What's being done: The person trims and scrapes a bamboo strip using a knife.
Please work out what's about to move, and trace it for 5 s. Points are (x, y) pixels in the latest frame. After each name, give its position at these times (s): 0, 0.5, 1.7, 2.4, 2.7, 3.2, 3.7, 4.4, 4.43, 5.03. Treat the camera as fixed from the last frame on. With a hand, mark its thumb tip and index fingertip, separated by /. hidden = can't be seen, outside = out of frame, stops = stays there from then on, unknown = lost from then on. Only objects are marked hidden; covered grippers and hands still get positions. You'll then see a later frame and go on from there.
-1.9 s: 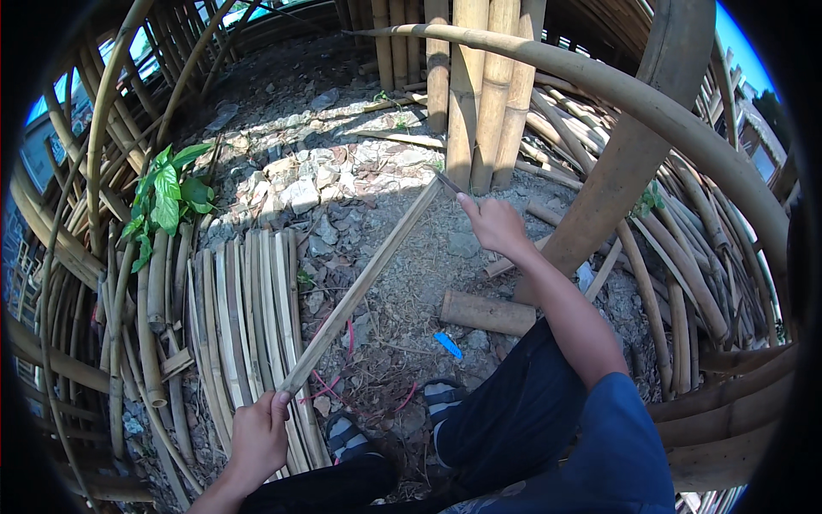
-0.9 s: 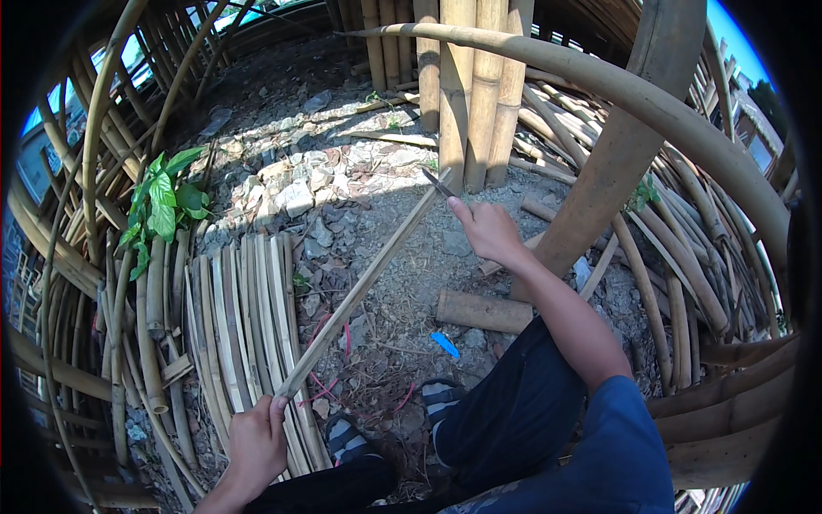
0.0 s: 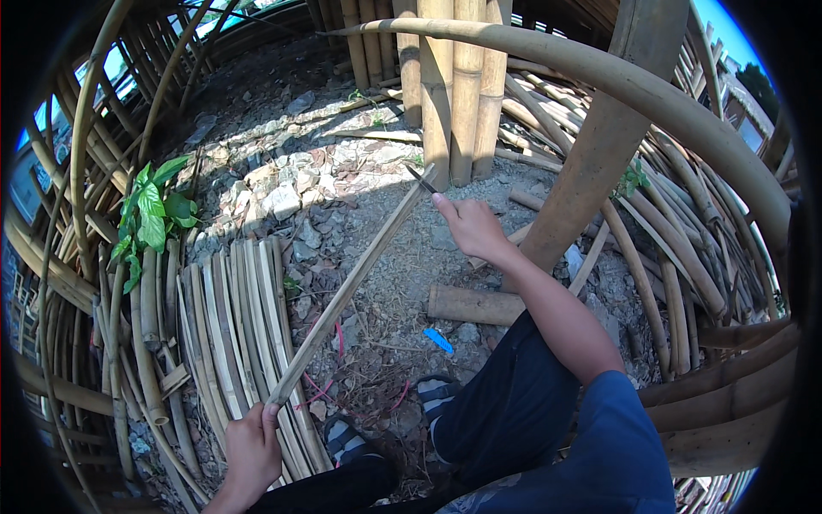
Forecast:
long bamboo strip: (352, 283) (354, 275) (351, 259) (345, 260) (341, 263) (349, 260) stops
green-handled knife: (432, 190) (453, 175) (327, 353) (323, 346) (324, 326) (324, 343) (325, 349) (341, 304) (336, 312) (325, 343)
left hand: (272, 406)/(270, 429) (264, 405)/(266, 428) (294, 368)/(292, 384) (290, 368)/(286, 382) (288, 369)/(283, 383) (293, 368)/(288, 381) (292, 371)/(290, 389) stops
right hand: (435, 197)/(456, 228) (449, 178)/(466, 208) (326, 359)/(360, 360) (325, 350)/(358, 353) (327, 337)/(360, 346) (321, 353)/(356, 351) (323, 359)/(357, 362) (341, 317)/(371, 329) (338, 322)/(369, 334) (328, 344)/(361, 354)

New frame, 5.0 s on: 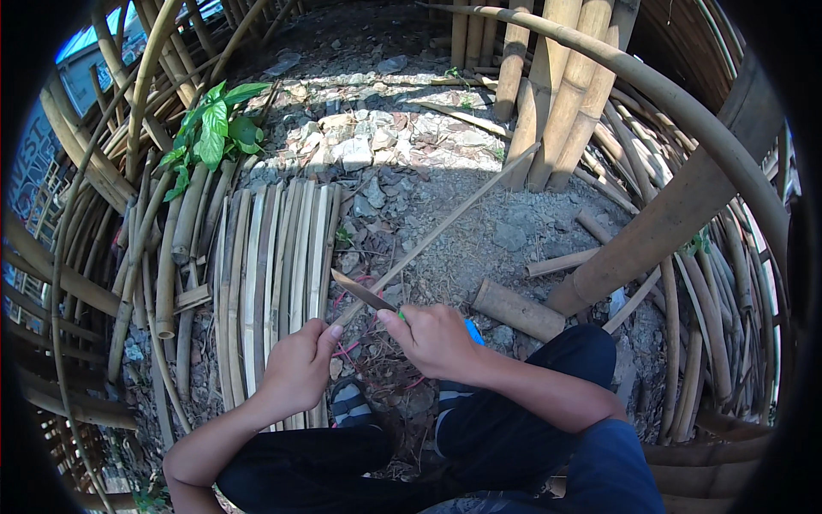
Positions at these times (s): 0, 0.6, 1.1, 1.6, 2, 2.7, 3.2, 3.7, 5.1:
long bamboo strip: (433, 235) (423, 227) (424, 232) (426, 238) (425, 233) (422, 243) (418, 246) (413, 248) (403, 223)
green-handled knife: (383, 306) (430, 244) (465, 216) (490, 201) (481, 208) (459, 227) (506, 192) (489, 206) (560, 181)
left hand: (335, 327)/(324, 345) (327, 329)/(316, 349) (323, 331)/(314, 351) (319, 338)/(310, 357) (317, 337)/(306, 356) (319, 336)/(307, 357) (318, 340)/(306, 360) (316, 341)/(306, 362) (297, 327)/(293, 362)
right hand: (389, 308)/(414, 326) (428, 265)/(446, 292) (463, 232)/(478, 261) (486, 211)/(492, 244) (478, 220)/(490, 251) (472, 228)/(486, 258) (502, 203)/(510, 232) (505, 202)/(517, 228) (565, 190)/(567, 219)

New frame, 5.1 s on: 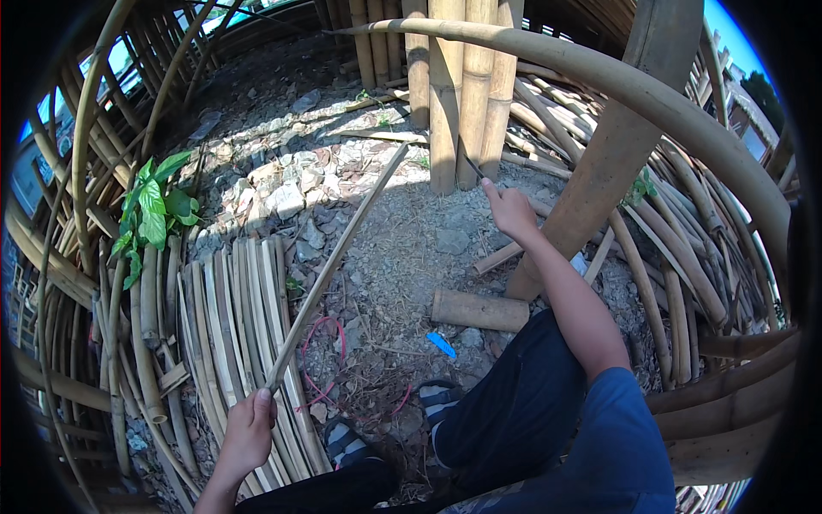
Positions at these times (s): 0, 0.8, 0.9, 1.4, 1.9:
long bamboo strip: (331, 263) (349, 280) (368, 284) (352, 280) (352, 280)
green-handled knife: (482, 175) (422, 194) (454, 177) (439, 177) (410, 215)
left hand: (262, 386)/(270, 418) (276, 394)/(282, 427) stops
right hand: (487, 182)/(500, 209) (433, 193)/(454, 217) (445, 184)/(461, 211) (455, 175)/(461, 209) (418, 209)/(445, 223)

